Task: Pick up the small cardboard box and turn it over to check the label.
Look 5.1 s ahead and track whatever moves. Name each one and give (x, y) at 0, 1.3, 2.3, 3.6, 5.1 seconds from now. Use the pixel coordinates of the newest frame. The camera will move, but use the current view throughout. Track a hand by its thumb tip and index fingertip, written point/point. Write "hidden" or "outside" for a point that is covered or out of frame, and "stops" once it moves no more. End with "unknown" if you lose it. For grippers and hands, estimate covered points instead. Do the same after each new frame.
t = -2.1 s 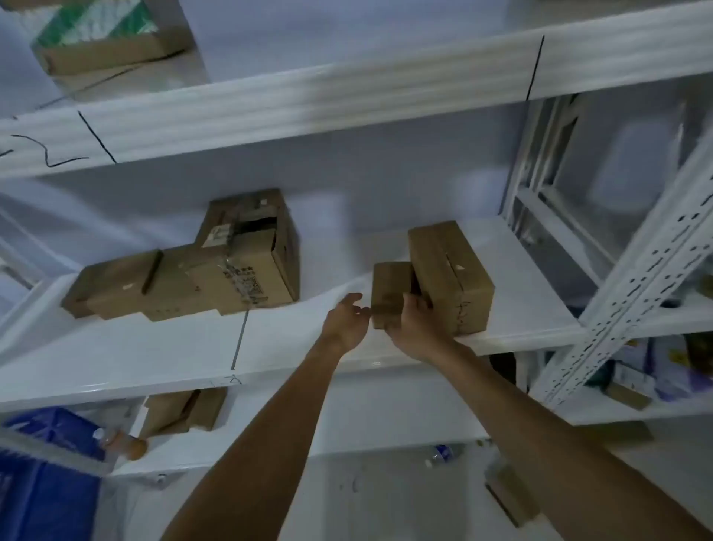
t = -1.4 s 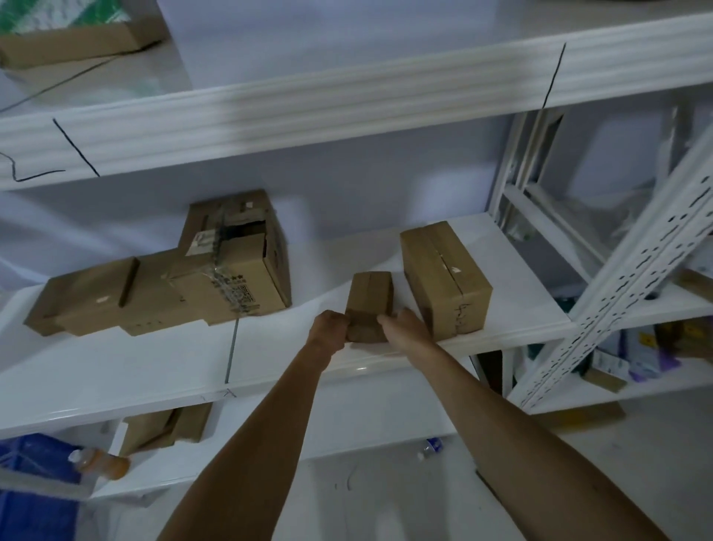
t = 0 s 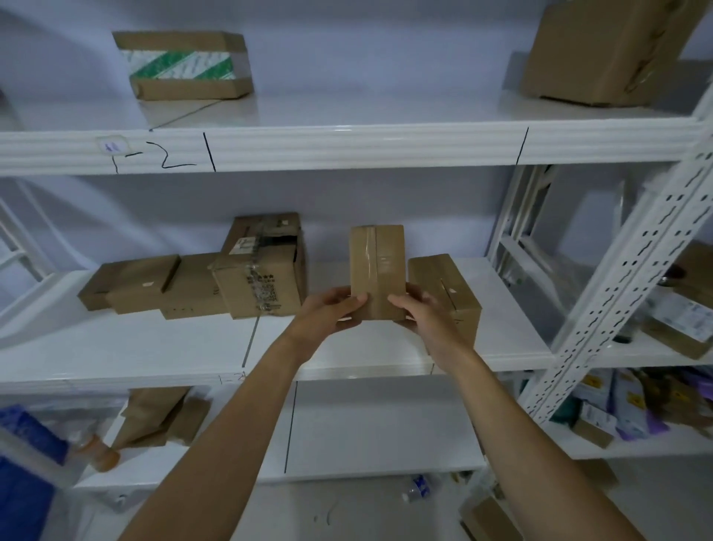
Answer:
left hand: (363, 296)/(366, 291) (378, 290)/(379, 290) (360, 296)/(359, 288) (372, 303)/(360, 292) (354, 311)/(355, 292)
right hand: (387, 297)/(386, 287) (409, 294)/(387, 305) (387, 293)/(395, 277) (394, 297)/(386, 290) (394, 305)/(388, 287)

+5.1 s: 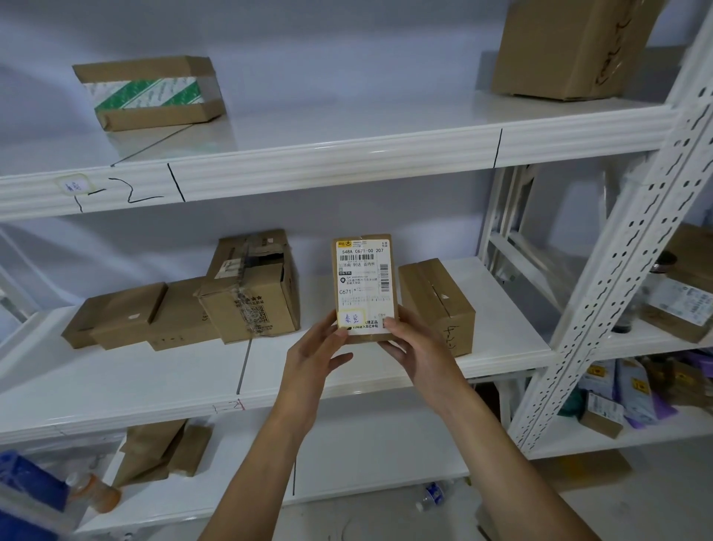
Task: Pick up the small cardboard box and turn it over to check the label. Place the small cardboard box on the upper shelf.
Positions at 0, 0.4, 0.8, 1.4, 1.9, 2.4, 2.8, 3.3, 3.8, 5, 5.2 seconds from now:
small cardboard box: (364, 287) (365, 270) (366, 260) (368, 259) (366, 262) (360, 264) (346, 270) (289, 285) (199, 297) outside outside
left hand: (342, 332)/(342, 311) (339, 327)/(339, 297) (338, 320)/(334, 288) (340, 316)/(337, 287) (341, 299)/(342, 280) (337, 299)/(334, 282) (319, 310)/(319, 290) (241, 334)/(247, 308) (121, 375)/(132, 340) outside outside
right hand: (383, 321)/(375, 302) (388, 312)/(381, 288) (391, 307)/(384, 280) (390, 305)/(384, 282) (378, 299)/(376, 276) (373, 297)/(372, 282) (358, 303)/(360, 286) (285, 323)/(293, 298) (190, 355)/(196, 317) outside outside

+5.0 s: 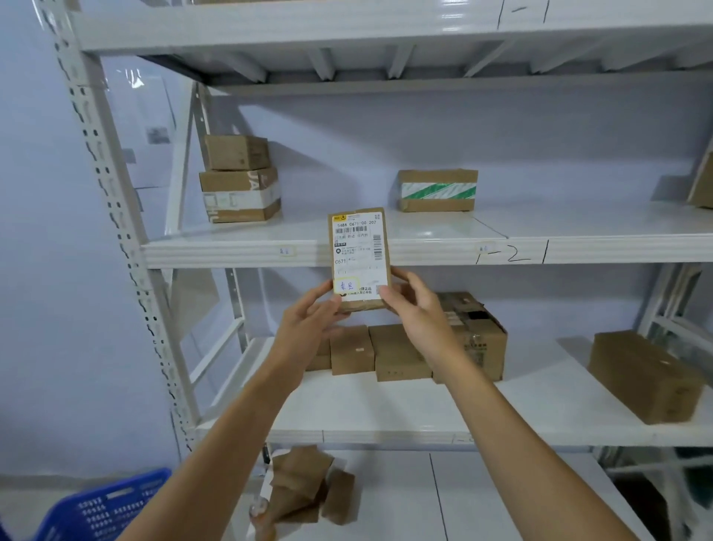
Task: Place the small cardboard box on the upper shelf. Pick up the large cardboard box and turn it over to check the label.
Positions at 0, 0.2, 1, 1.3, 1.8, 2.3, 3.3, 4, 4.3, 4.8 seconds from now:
small cardboard box: (360, 259) (340, 238) (293, 199) (294, 203) (294, 217) (296, 215) (296, 215) hidden hidden hidden
left hand: (335, 297)/(336, 279) (313, 271)/(314, 259) (267, 213)/(275, 212) (269, 206)/(276, 219) (262, 212)/(268, 223) (261, 237)/(269, 241) (578, 342)/(583, 351) (663, 382)/(664, 387) (664, 369)/(660, 372) (669, 372)/(660, 375)
right hand: (380, 289)/(384, 271) (357, 260)/(357, 247) (309, 213)/(304, 213) (306, 207)/(305, 217) (310, 207)/(316, 224) (344, 221)/(346, 221) (647, 354)/(641, 349) outside outside outside

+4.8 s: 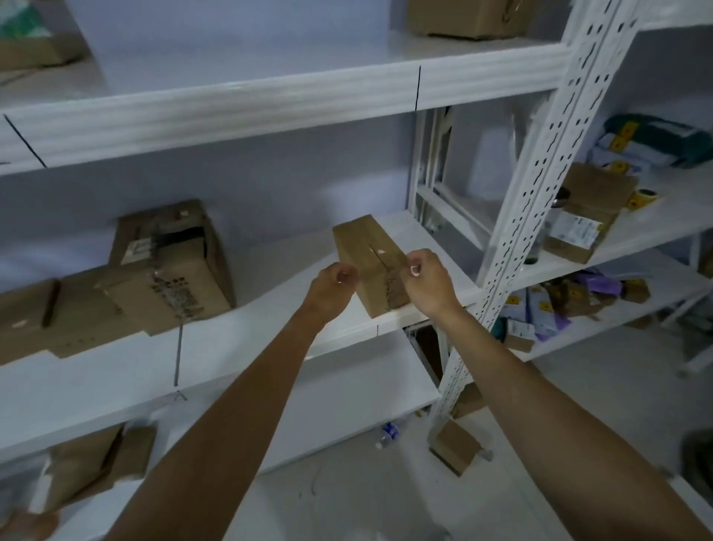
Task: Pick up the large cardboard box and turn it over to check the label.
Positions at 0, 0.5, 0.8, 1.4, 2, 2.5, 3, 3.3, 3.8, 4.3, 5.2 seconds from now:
large cardboard box: (373, 263) (364, 267) (357, 271) (360, 276) (350, 259) (330, 243) (335, 251) (339, 247) (331, 248) (331, 257) (353, 255)
left hand: (357, 273)/(357, 275) (374, 273)/(358, 271) (367, 277)/(365, 288) (367, 282)/(366, 283) (336, 268)/(336, 267) (316, 270)/(309, 260) (338, 284)/(316, 273) (347, 271)/(325, 269) (338, 270)/(302, 268) (313, 287)/(309, 286) (386, 294)/(325, 279)
right hand: (401, 267)/(405, 262) (408, 260)/(402, 261) (410, 264)/(398, 268) (401, 263)/(390, 285) (384, 257)/(376, 274) (365, 270)/(361, 257) (377, 268)/(369, 264) (364, 280)/(381, 252) (370, 278)/(380, 253) (392, 266)/(376, 275) (409, 275)/(385, 278)

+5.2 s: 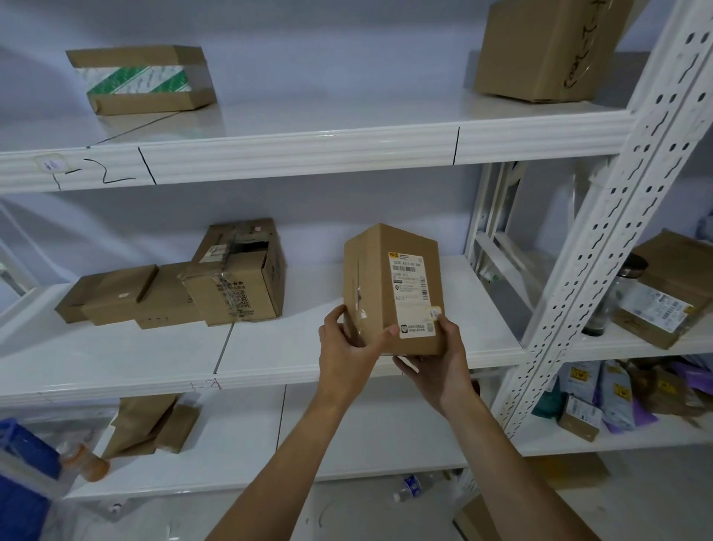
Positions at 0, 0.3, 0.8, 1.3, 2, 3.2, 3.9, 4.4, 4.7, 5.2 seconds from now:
large cardboard box: (393, 289) (397, 286) (374, 282) (369, 283) (376, 283) (364, 279) (370, 301) (354, 304) (330, 308) (286, 303)
left hand: (397, 330)/(350, 305) (389, 325)/(353, 303) (331, 312)/(349, 311) (333, 319)/(343, 318) (336, 322)/(337, 306) (324, 326)/(320, 305) (333, 323)/(338, 323) (314, 329)/(323, 329) (284, 336)/(297, 332) (232, 334)/(249, 338)
right hand: (432, 318)/(411, 316) (429, 314)/(413, 314) (371, 322)/(415, 298) (395, 315)/(411, 301) (407, 317)/(402, 306) (405, 318)/(400, 304) (400, 319)/(390, 326) (387, 328)/(379, 331) (364, 340)/(357, 336) (318, 343)/(329, 328)

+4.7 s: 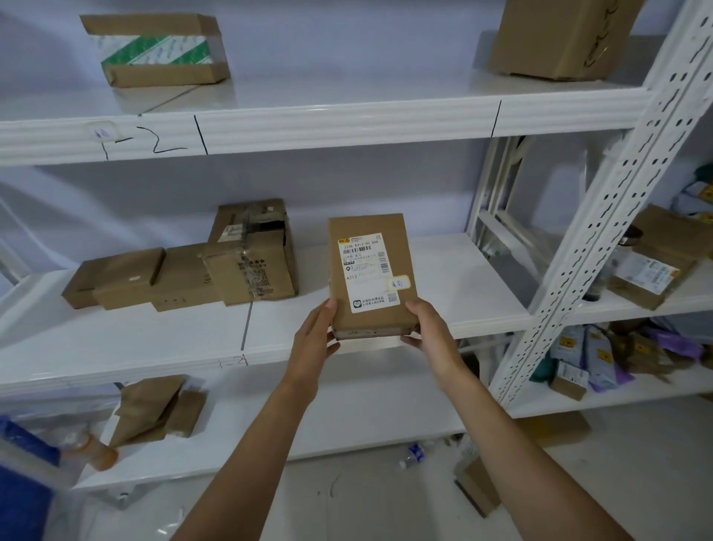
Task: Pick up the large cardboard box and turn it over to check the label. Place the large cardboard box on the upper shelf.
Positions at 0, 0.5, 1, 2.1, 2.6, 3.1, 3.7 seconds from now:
large cardboard box: (372, 276) (343, 268) (272, 294) outside outside (21, 45) (81, 51)
left hand: (333, 302)/(339, 300) (294, 298)/(307, 303) (206, 341)/(233, 341) outside outside outside/(18, 82) (37, 86)/(40, 90)
right hand: (407, 304)/(397, 302) (383, 301)/(377, 293) (321, 336)/(317, 315) outside outside outside/(108, 50) (120, 72)/(159, 69)

